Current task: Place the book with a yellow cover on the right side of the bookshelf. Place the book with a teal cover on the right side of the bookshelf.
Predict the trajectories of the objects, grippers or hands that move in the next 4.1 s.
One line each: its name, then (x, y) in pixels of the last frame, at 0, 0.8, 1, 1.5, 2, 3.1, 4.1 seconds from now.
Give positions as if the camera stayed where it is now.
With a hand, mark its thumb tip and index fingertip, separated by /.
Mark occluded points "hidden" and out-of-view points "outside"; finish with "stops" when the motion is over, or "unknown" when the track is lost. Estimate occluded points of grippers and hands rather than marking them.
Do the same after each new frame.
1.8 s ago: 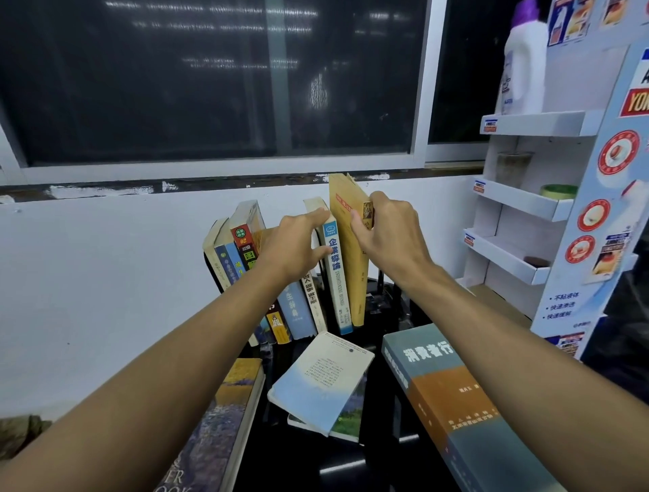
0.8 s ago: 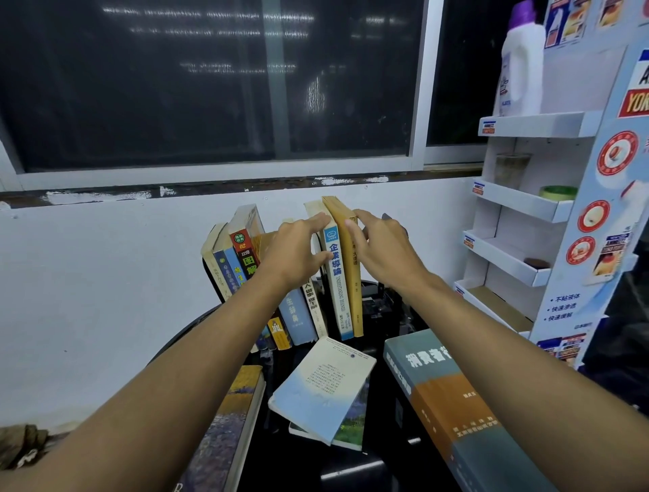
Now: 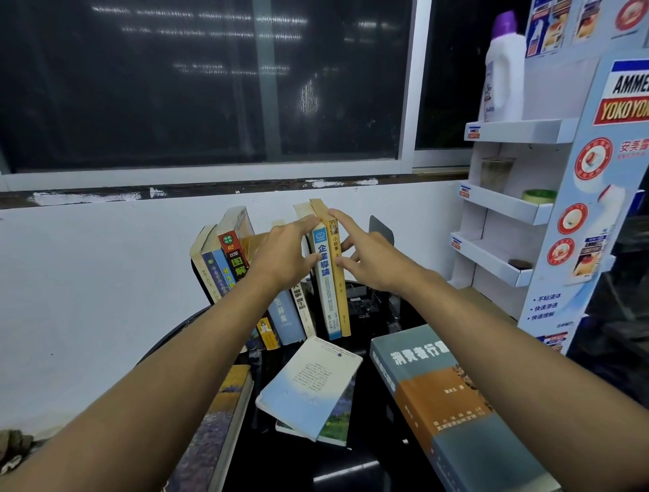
thick teal book with orange band: (451, 408) (451, 408) (451, 408) (456, 403) (438, 406) (438, 403) (414, 331)
left hand: (322, 252)/(321, 217) (393, 352)/(379, 330) (401, 379)/(397, 369) (413, 381)/(404, 370) (414, 361)/(404, 350) (410, 348)/(405, 339) (390, 316)/(370, 261)
right hand: (335, 259)/(330, 207) (430, 321)/(439, 299) (461, 352)/(500, 358) (468, 365)/(494, 368) (481, 379)/(510, 398) (474, 355)/(474, 342) (472, 302)/(482, 258)

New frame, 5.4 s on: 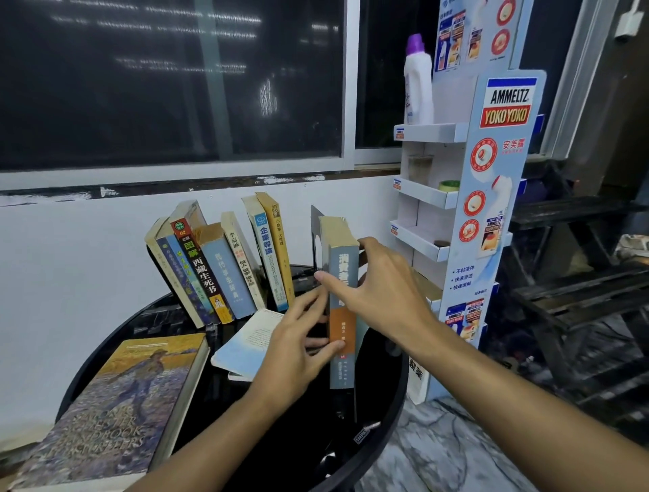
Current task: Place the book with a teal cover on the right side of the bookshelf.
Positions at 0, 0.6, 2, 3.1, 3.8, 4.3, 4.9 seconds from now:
thick teal book with orange band: (341, 302) (347, 301) (307, 244) (294, 248) (291, 251) (292, 252) (273, 255)
left hand: (345, 343)/(332, 283) (345, 321)/(337, 278) (273, 225)/(272, 202) (271, 224)/(268, 201) (270, 223)/(267, 201) (273, 223)/(268, 199) (212, 281)/(209, 248)
right hand: (318, 271)/(351, 251) (341, 254)/(368, 253) (299, 195)/(321, 196) (283, 216)/(304, 211) (287, 246)/(285, 200) (288, 248)/(286, 203) (227, 284)/(240, 247)

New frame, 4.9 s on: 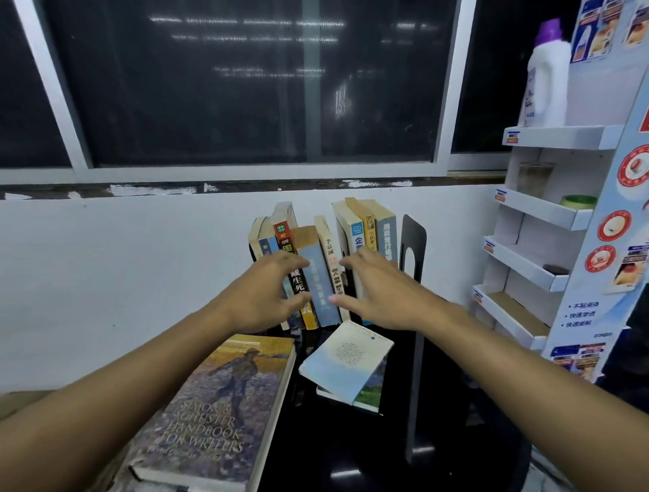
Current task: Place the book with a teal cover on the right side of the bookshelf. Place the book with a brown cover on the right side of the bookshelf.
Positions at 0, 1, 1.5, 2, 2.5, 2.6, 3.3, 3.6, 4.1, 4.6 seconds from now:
brown and gold writers' handbook: (221, 411) (216, 419) (214, 421) (217, 420) (210, 398) (208, 379) (198, 359) (198, 360) (186, 381) (217, 399)
left hand: (313, 292)/(310, 255) (215, 395)/(200, 397) (187, 411)/(170, 411) (188, 389)/(173, 393) (176, 369)/(182, 352) (170, 361)/(173, 329) (156, 375)/(128, 315) (162, 377)/(144, 325) (170, 417)/(155, 355) (234, 442)/(229, 389)
right hand: (328, 297)/(339, 257) (231, 403)/(269, 398) (227, 391)/(266, 390) (223, 391)/(250, 377) (221, 374)/(238, 340) (219, 363)/(236, 322) (218, 355)/(261, 285) (214, 356)/(240, 310) (155, 417)/(211, 304) (172, 391)/(222, 328)

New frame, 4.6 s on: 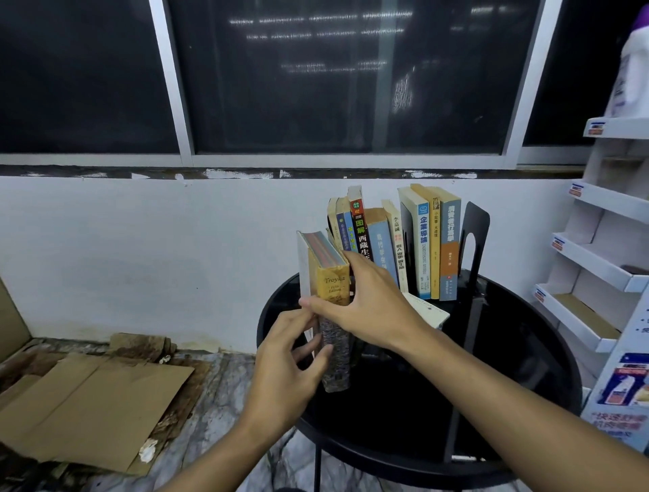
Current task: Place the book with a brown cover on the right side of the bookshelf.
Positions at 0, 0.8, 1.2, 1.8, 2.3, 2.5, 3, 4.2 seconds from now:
brown and gold writers' handbook: (328, 306) (331, 309) (361, 278) (485, 264) (521, 268) (519, 268) (505, 251) (479, 228)
left hand: (330, 347)/(330, 307) (342, 357)/(324, 303) (366, 321)/(344, 272) (436, 212)/(426, 174) (447, 218)/(447, 187) (452, 218)/(452, 195) (449, 217)/(447, 195) (443, 218)/(441, 202)
right hand: (300, 296)/(325, 266) (314, 284)/(350, 275) (359, 249)/(381, 245) (489, 219)/(516, 214) (523, 229)/(554, 229) (520, 231)/(548, 232) (507, 214)/(535, 211) (479, 206)/(502, 205)

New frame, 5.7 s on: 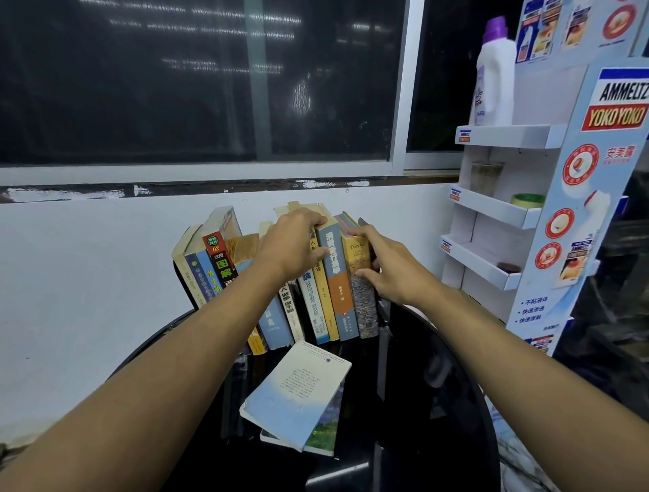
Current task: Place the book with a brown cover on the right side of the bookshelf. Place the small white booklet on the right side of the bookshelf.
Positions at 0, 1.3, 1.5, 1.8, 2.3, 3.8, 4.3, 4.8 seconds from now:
brown and gold writers' handbook: (360, 276) (363, 302) stops
small white and pale blue booklet: (296, 394) (296, 394) (296, 394) (299, 392) (303, 396) (306, 367) (321, 348) (318, 330)
left hand: (331, 247)/(325, 219) (319, 291)/(320, 247) (304, 346)/(301, 305) (283, 385)/(268, 370) (282, 402)/(279, 396) (288, 358)/(286, 335) (279, 279)/(269, 239) (272, 274)/(267, 248)
right hand: (358, 269)/(352, 232) (356, 296)/(364, 240) (348, 333)/(355, 288) (337, 389)/(354, 359) (327, 393)/(345, 366) (325, 322)/(336, 319) (328, 304)/(345, 301) (323, 286)/(338, 284)

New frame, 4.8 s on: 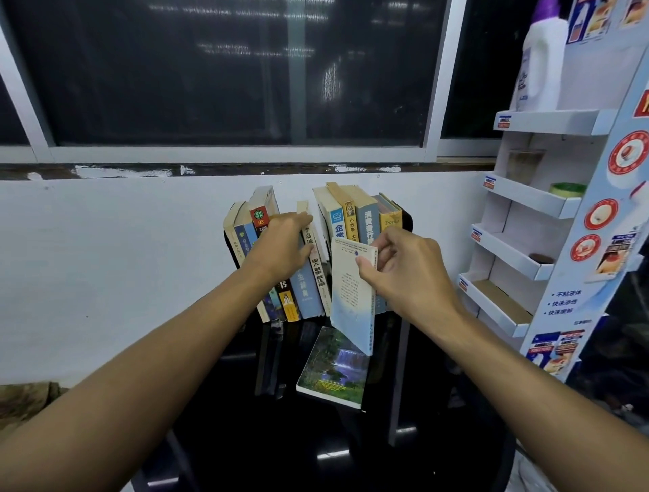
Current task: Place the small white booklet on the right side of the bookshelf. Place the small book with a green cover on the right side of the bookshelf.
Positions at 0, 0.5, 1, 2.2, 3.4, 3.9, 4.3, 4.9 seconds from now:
small white and pale blue booklet: (353, 295) (333, 265) (321, 256) (326, 280) (329, 275) stops
left hand: (310, 247)/(306, 223) (300, 244)/(300, 216) (297, 245)/(302, 222) (298, 244)/(302, 218) (314, 312)/(312, 274) (324, 368)/(307, 337) (331, 366)/(318, 342) (330, 361)/(315, 344)
right hand: (359, 257)/(373, 256) (332, 229)/(341, 225) (322, 236)/(332, 237) (335, 287)/(323, 255) (349, 313)/(350, 272) (356, 372)/(376, 337) (350, 370)/(367, 343) (344, 364)/(363, 343)

